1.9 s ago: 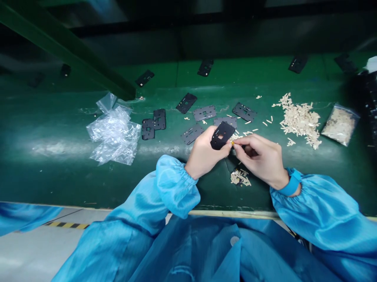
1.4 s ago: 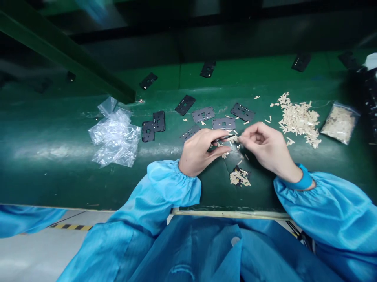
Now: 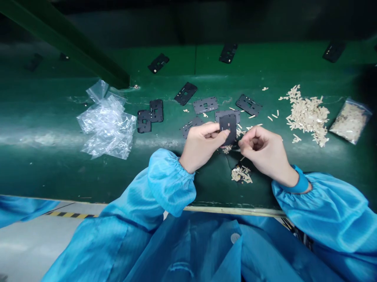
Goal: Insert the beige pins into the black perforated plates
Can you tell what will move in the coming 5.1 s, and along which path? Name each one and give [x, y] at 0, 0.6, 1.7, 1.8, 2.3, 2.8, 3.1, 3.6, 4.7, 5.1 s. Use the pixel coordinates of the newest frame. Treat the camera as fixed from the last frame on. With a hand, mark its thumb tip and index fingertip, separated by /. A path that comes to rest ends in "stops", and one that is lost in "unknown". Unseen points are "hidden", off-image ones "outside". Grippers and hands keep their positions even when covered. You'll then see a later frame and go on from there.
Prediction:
black perforated plate: [228, 129] [228, 130] [229, 130] [230, 131] [235, 130] [241, 127] [242, 130] [240, 130] [235, 127] [227, 125]
left hand: [230, 133]/[228, 139] [230, 134]/[233, 134] [232, 134]/[233, 138] [232, 134]/[233, 138] [234, 135]/[232, 138] [232, 131]/[233, 133] [235, 134]/[236, 135] [236, 133]/[236, 134] [232, 130]/[231, 135] [229, 128]/[230, 127]
right hand: [238, 146]/[243, 147] [237, 147]/[243, 147] [237, 146]/[242, 146] [238, 146]/[242, 146] [236, 145]/[244, 148] [244, 140]/[245, 145] [243, 143]/[247, 147] [243, 146]/[244, 147] [240, 139]/[242, 145] [235, 146]/[234, 142]

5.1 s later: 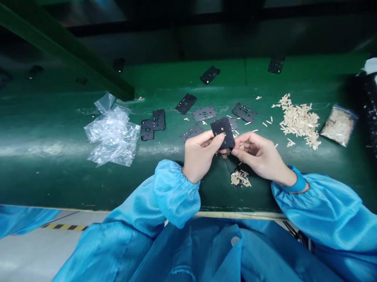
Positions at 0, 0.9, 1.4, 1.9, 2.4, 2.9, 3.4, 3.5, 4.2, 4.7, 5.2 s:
black perforated plate: [223, 133] [244, 80] [264, 73] stops
black perforated plate: [210, 75] [210, 75] [231, 61] [236, 145] [227, 142] [229, 140] [234, 152] [234, 152] [226, 140] stops
small insert with beige backing: hidden hidden hidden hidden hidden [244, 169] [241, 159] [243, 155] [238, 146] [236, 146] [234, 148]
left hand: [226, 134]/[227, 134] [238, 89]/[233, 82] [218, 71]/[218, 73] [235, 143]/[227, 137] [227, 138]/[226, 133] [228, 140]/[226, 133] [238, 161]/[234, 149] [237, 159]/[234, 149] [234, 144]/[227, 138] [231, 144]/[226, 137] [230, 145]/[226, 138]
right hand: [232, 151]/[232, 147] [242, 135]/[240, 138] [245, 133]/[243, 137] [242, 166]/[243, 167] [246, 173]/[245, 169] [249, 171]/[249, 173] [244, 158]/[243, 162] [247, 155]/[246, 158] [239, 148]/[240, 150] [235, 149]/[239, 150] [236, 150]/[238, 152]

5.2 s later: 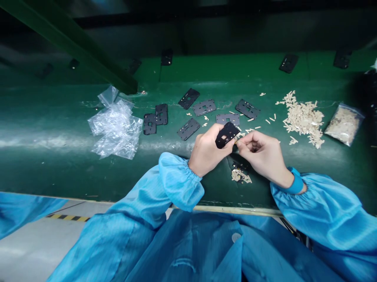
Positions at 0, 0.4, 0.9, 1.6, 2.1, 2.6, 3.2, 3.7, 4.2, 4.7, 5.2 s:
small insert with beige backing: [236, 144] [238, 141] [236, 141] [248, 134] [237, 148] [239, 150] [237, 149] [243, 145] [238, 147] [235, 150] [235, 149]
left hand: [232, 141]/[228, 134] [226, 136]/[222, 136] [233, 141]/[227, 135] [233, 141]/[228, 129] [238, 152]/[231, 129] [237, 147]/[227, 124] [233, 137]/[233, 132] [227, 135]/[219, 131] [229, 132]/[222, 128] [227, 135]/[222, 130] [227, 134]/[222, 130]
right hand: [238, 146]/[240, 148] [241, 145]/[243, 145] [239, 144]/[241, 144] [251, 132]/[251, 138] [239, 147]/[239, 153] [239, 151]/[242, 153] [239, 147]/[245, 149] [242, 143]/[250, 144] [241, 146]/[246, 147] [239, 148]/[244, 150] [239, 148]/[244, 150]

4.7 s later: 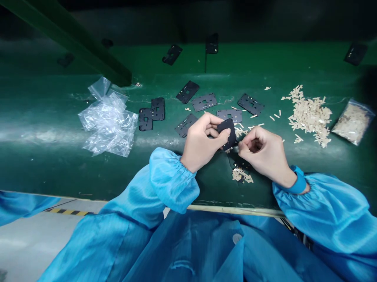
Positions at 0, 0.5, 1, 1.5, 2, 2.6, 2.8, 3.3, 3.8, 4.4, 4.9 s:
left hand: [229, 132]/[224, 127] [228, 132]/[223, 127] [229, 133]/[225, 128] [230, 132]/[227, 126] [229, 131]/[225, 125] [228, 132]/[223, 127] [228, 132]/[224, 128] [229, 132]/[226, 127] [231, 132]/[226, 126] [234, 130]/[228, 123] [234, 129]/[229, 122]

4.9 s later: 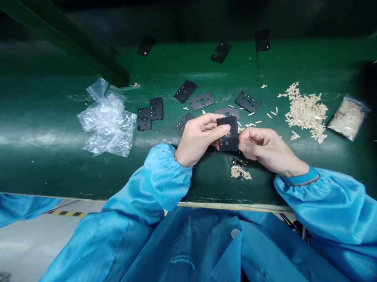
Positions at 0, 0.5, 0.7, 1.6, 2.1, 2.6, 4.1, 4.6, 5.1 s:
black perforated plate: [228, 133] [229, 133] [228, 132] [233, 132] [228, 130] [224, 128] [265, 50] stops
black perforated plate: [146, 45] [146, 45] [146, 45] [146, 45] [146, 45] [146, 45] [146, 45] [185, 37] [221, 29]
left hand: [231, 127]/[227, 120] [231, 127]/[227, 120] [230, 125]/[226, 119] [232, 126]/[226, 121] [230, 122]/[224, 120] [227, 122]/[220, 117] [242, 34]/[238, 35] [232, 42]/[233, 37] [209, 41]/[213, 39]
right hand: [235, 148]/[244, 149] [236, 148]/[244, 150] [238, 145]/[240, 147] [242, 147]/[243, 147] [234, 149]/[238, 148] [237, 140]/[238, 146] [239, 132]/[238, 135] [240, 135]/[238, 139] [243, 134]/[244, 138]

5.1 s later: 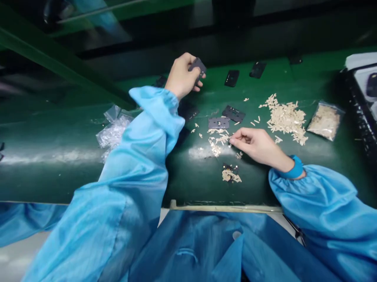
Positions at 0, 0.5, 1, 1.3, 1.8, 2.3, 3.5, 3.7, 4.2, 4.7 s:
black perforated plate: [197, 68] [202, 139] [203, 138] [208, 141] [201, 136] [207, 138] [192, 131] [199, 134] [198, 133] [201, 135]
small insert with beige backing: hidden hidden [226, 162] [227, 145] [226, 142] [224, 148] [225, 134] [225, 136] [221, 141] [221, 140]
left hand: [197, 69]/[200, 67] [219, 138]/[218, 123] [217, 139]/[214, 131] [224, 145]/[223, 140] [221, 142]/[213, 138] [221, 143]/[216, 138] [214, 132]/[208, 131] [221, 139]/[216, 134] [218, 139]/[213, 135] [218, 139]/[213, 133]
right hand: [230, 141]/[232, 144] [233, 166]/[233, 166] [229, 162]/[229, 164] [230, 146]/[232, 149] [228, 142]/[230, 143] [225, 151]/[228, 151] [228, 134]/[228, 137] [227, 132]/[229, 136] [219, 141]/[224, 144] [219, 141]/[225, 144]

